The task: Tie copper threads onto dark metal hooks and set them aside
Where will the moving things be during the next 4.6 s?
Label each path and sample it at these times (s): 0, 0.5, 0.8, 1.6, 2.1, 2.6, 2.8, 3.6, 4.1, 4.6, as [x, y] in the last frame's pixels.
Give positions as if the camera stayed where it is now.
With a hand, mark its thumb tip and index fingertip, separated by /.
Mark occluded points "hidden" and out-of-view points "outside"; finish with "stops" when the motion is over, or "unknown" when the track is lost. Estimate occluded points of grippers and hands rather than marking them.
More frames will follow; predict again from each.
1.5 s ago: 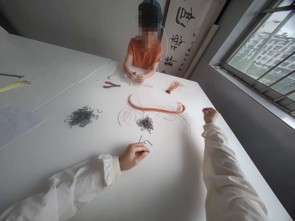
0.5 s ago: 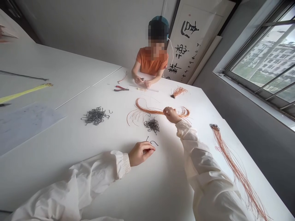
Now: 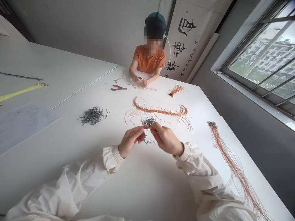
thin copper thread: [150, 127] [143, 127] [135, 122] [149, 144] [142, 132] [147, 136] [147, 135] [149, 133] [149, 139] [149, 139]
left hand: [144, 129]/[149, 128] [122, 109]/[125, 110] [108, 100]/[110, 104] [149, 147]/[148, 155] [143, 133]/[141, 138] [146, 137]/[147, 141] [147, 137]/[147, 140] [149, 134]/[149, 139] [150, 139]/[151, 144] [150, 140]/[149, 145]
right hand: [155, 130]/[154, 132] [163, 145]/[162, 146] [167, 143]/[166, 145] [149, 148]/[149, 150] [157, 144]/[157, 145] [155, 145]/[156, 145] [155, 144]/[155, 146] [157, 138]/[155, 140] [156, 138]/[153, 140] [154, 141]/[153, 138]

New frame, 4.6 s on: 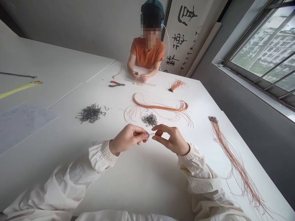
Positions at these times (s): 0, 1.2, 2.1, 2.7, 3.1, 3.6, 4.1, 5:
thin copper thread: [149, 135] [150, 133] [151, 133] [151, 134] [152, 135] [152, 133] [154, 131] [155, 130]
right hand: [154, 138]/[153, 134] [153, 136]/[152, 133] [153, 134]/[153, 137] [154, 135]/[154, 138] [154, 134]/[154, 137] [154, 135]/[154, 136] [157, 130]/[157, 134] [159, 129]/[159, 134]

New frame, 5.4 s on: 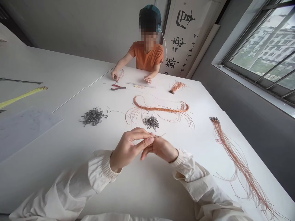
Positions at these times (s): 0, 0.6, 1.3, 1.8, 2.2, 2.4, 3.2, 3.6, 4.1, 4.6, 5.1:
dark metal hook: [151, 138] hidden hidden [152, 134] [152, 139] [153, 139] [152, 139] [152, 139] [151, 143] [152, 141] [149, 145]
thin copper thread: [158, 136] [163, 161] [148, 155] [159, 131] [153, 137] [153, 137] [153, 138] [154, 139] [146, 153] [153, 142] [154, 143]
right hand: [151, 134]/[139, 139] [169, 119]/[168, 115] [156, 144]/[151, 131] [166, 128]/[166, 130] [157, 136]/[155, 138] [157, 137]/[156, 139] [157, 142]/[155, 139] [157, 141]/[156, 141] [159, 143]/[156, 144] stops

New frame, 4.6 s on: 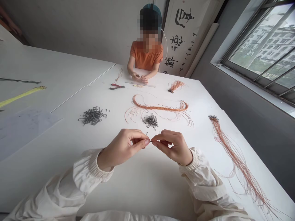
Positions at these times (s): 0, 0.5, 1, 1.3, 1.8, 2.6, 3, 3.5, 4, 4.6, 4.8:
dark metal hook: [150, 141] [147, 145] [148, 144] [149, 142] [149, 145] [149, 142] [149, 141] [147, 135] [149, 144] [145, 132] [146, 136]
thin copper thread: [151, 142] [151, 143] [151, 143] [150, 143] [157, 161] [154, 150] [153, 154] [147, 138] [154, 152] [146, 137] [147, 139]
left hand: [149, 141]/[147, 149] [148, 143]/[148, 152] [150, 147]/[152, 148] [149, 143]/[148, 151] [147, 143]/[148, 150] [148, 143]/[147, 151] [147, 142]/[149, 148] [146, 136]/[146, 141] [148, 145]/[150, 151] [144, 134]/[145, 139] [145, 137]/[147, 142]
right hand: [156, 144]/[152, 143] [156, 144]/[153, 144] [156, 144]/[152, 146] [155, 145]/[152, 145] [158, 140]/[158, 138] [154, 139]/[154, 140] [152, 137]/[153, 139] [151, 141]/[147, 141] [151, 140]/[153, 140] [150, 140]/[146, 141] [151, 141]/[147, 142]

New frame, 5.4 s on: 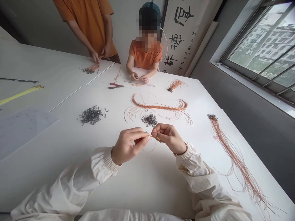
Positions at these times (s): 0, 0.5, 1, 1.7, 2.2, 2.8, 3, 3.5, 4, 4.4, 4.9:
dark metal hook: [150, 136] [148, 132] [148, 135] [146, 127] [152, 143] [149, 134] [151, 140] [147, 130] [151, 141] [149, 135] [148, 135]
thin copper thread: [153, 147] [149, 140] [151, 134] [146, 133] [156, 146] [150, 136] [154, 144] [147, 135] [154, 143] [150, 143] [149, 138]
left hand: [149, 138]/[152, 141] [147, 134]/[150, 136] [147, 135]/[151, 140] [145, 129]/[145, 135] [152, 142]/[151, 149] [148, 135]/[147, 142] [151, 141]/[148, 149] [146, 132]/[147, 137] [151, 141]/[151, 148] [148, 137]/[150, 141] [148, 134]/[150, 139]

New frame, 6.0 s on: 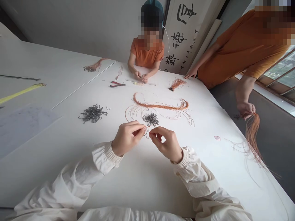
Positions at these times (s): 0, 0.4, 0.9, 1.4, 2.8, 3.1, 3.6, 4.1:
dark metal hook: [148, 127] [152, 138] [149, 130] [152, 139] [152, 134] [151, 130] [121, 102] [124, 104]
thin copper thread: [147, 133] [153, 137] [150, 134] [153, 137] [150, 147] [148, 141] [134, 126] [136, 128]
left hand: [146, 130]/[146, 135] [150, 140]/[149, 147] [147, 132]/[148, 137] [150, 140]/[150, 148] [153, 135]/[146, 145] [150, 130]/[148, 139] [119, 103]/[121, 107] [123, 105]/[126, 110]
right hand: [152, 136]/[150, 136] [155, 134]/[155, 136] [153, 137]/[151, 138] [154, 135]/[154, 136] [155, 136]/[152, 136] [153, 136]/[151, 128] [145, 152]/[146, 151] [149, 154]/[149, 151]

